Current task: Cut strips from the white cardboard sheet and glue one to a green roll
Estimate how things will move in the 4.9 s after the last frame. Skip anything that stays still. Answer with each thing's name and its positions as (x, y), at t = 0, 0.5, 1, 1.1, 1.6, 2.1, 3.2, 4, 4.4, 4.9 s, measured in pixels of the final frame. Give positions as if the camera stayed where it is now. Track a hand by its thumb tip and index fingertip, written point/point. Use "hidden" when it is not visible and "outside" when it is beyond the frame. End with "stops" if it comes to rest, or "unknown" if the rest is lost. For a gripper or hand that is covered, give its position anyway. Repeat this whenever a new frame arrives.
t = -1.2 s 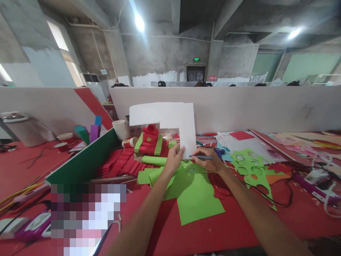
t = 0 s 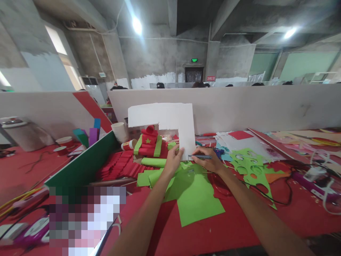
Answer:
white L-shaped cardboard sheet: (173, 119) (173, 119) (174, 119) (174, 119) (175, 119) (175, 119) (177, 119) (178, 119) (180, 119) (181, 119)
blue-grey pen: (201, 156) (201, 155) (202, 153) (202, 152) (202, 151) (202, 151) (203, 149) (203, 149) (204, 146) (204, 145)
right hand: (193, 158)/(193, 158) (195, 156)/(194, 155) (195, 154)/(194, 153) (195, 153)/(194, 152) (196, 153)/(194, 151) (196, 153)/(194, 151) (198, 150)/(196, 148) (199, 150)/(196, 148) (200, 147)/(197, 144) (200, 146)/(198, 143)

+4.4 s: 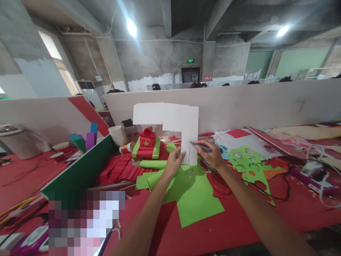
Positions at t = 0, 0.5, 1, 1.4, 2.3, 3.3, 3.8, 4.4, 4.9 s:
blue-grey pen: (202, 146) (202, 145) (202, 148) (202, 149) (203, 143) (204, 144) (205, 140) stops
right hand: (198, 147)/(195, 144) (198, 146)/(196, 143) (197, 148)/(195, 148) (197, 149)/(195, 148) (200, 144)/(198, 141) (202, 144)/(199, 143) (204, 142)/(201, 139) stops

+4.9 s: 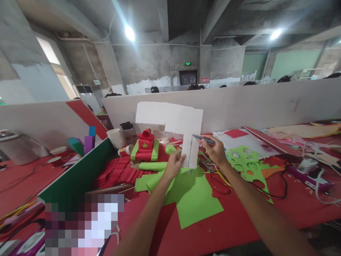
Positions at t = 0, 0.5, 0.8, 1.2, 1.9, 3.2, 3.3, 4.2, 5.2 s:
white L-shaped cardboard sheet: (180, 121) (180, 121) (181, 121) (181, 121) (176, 123) (172, 134) (170, 134) (167, 134) (167, 134)
blue-grey pen: (204, 139) (204, 138) (205, 140) (205, 140) (206, 138) (215, 135) (213, 135) (197, 146) (198, 144)
left hand: (189, 155)/(189, 151) (189, 155)/(189, 151) (189, 155)/(189, 151) (189, 155)/(189, 151) (190, 154)/(190, 151) (174, 146)/(181, 145) (174, 146)/(179, 146) stops
right hand: (203, 141)/(200, 137) (203, 141)/(201, 137) (203, 141)/(201, 138) (203, 140)/(201, 138) (201, 141)/(201, 140) (210, 139)/(214, 139) (208, 140)/(211, 140) (197, 149)/(191, 143) (198, 147)/(193, 142)

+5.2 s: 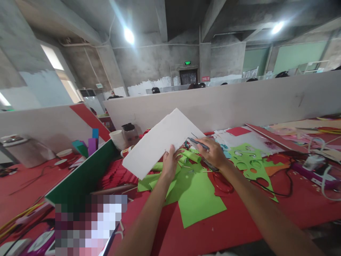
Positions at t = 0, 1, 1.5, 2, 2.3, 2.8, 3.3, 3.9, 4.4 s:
blue-grey pen: (199, 143) (202, 140) (202, 139) (201, 140) (200, 142) (201, 140) (202, 139) (198, 145) (216, 131)
right hand: (199, 146)/(193, 141) (202, 143)/(196, 138) (203, 142)/(198, 137) (202, 143)/(197, 138) (200, 145)/(195, 141) (203, 143)/(197, 137) (203, 142)/(198, 137) (198, 147)/(192, 142) (209, 136)/(207, 133)

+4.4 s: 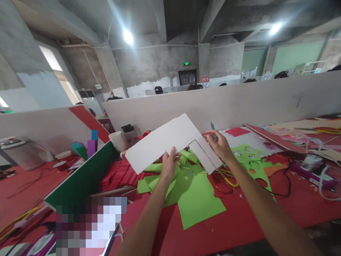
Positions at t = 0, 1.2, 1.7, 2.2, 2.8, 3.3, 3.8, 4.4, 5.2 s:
white L-shaped cardboard sheet: (174, 135) (202, 128) (196, 117) (189, 125) (186, 127) (188, 125) (187, 126) (185, 127) (182, 131)
blue-grey pen: (215, 132) (225, 133) (210, 140) (199, 144) (197, 145) (198, 143) (198, 143) (196, 145) (196, 148)
left hand: (175, 147)/(177, 151) (194, 171)/(196, 169) (185, 152)/(184, 149) (179, 149)/(177, 146) (181, 149)/(180, 146) (179, 149)/(180, 144) (178, 148)/(175, 147) (182, 149)/(181, 148) (187, 152)/(186, 151)
right hand: (208, 137)/(206, 134) (216, 137)/(218, 133) (211, 142)/(204, 146) (204, 146)/(202, 150) (202, 146)/(201, 150) (207, 145)/(203, 151) (207, 145)/(202, 151) (201, 147)/(197, 149) (200, 149)/(201, 155)

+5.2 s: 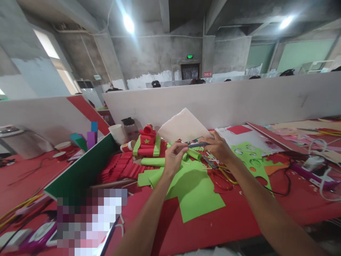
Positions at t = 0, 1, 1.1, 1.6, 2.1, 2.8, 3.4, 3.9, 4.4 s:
white L-shaped cardboard sheet: (184, 127) (204, 124) (199, 120) (184, 124) (161, 115) (152, 117) (152, 116) (148, 113) (144, 108)
blue-grey pen: (198, 144) (227, 134) (225, 132) (216, 133) (224, 126) (208, 151) hidden hidden hidden
scissors with red and yellow handles: (221, 174) (221, 174) (221, 174) (221, 174) (221, 174) (221, 174) (219, 173) (217, 160) (203, 142)
left hand: (189, 148)/(188, 147) (195, 154)/(195, 152) (195, 152)/(196, 152) (199, 156)/(199, 154) (187, 147)/(183, 141) (182, 145)/(178, 140) (182, 144)/(178, 138) (180, 144)/(176, 137) (178, 142)/(173, 134)
right hand: (202, 145)/(202, 152) (218, 137)/(217, 129) (215, 136)/(215, 128) (205, 139)/(202, 134) (215, 135)/(209, 134) (209, 159)/(208, 156) (221, 177)/(218, 171) (216, 163)/(212, 155) (203, 140)/(198, 139)

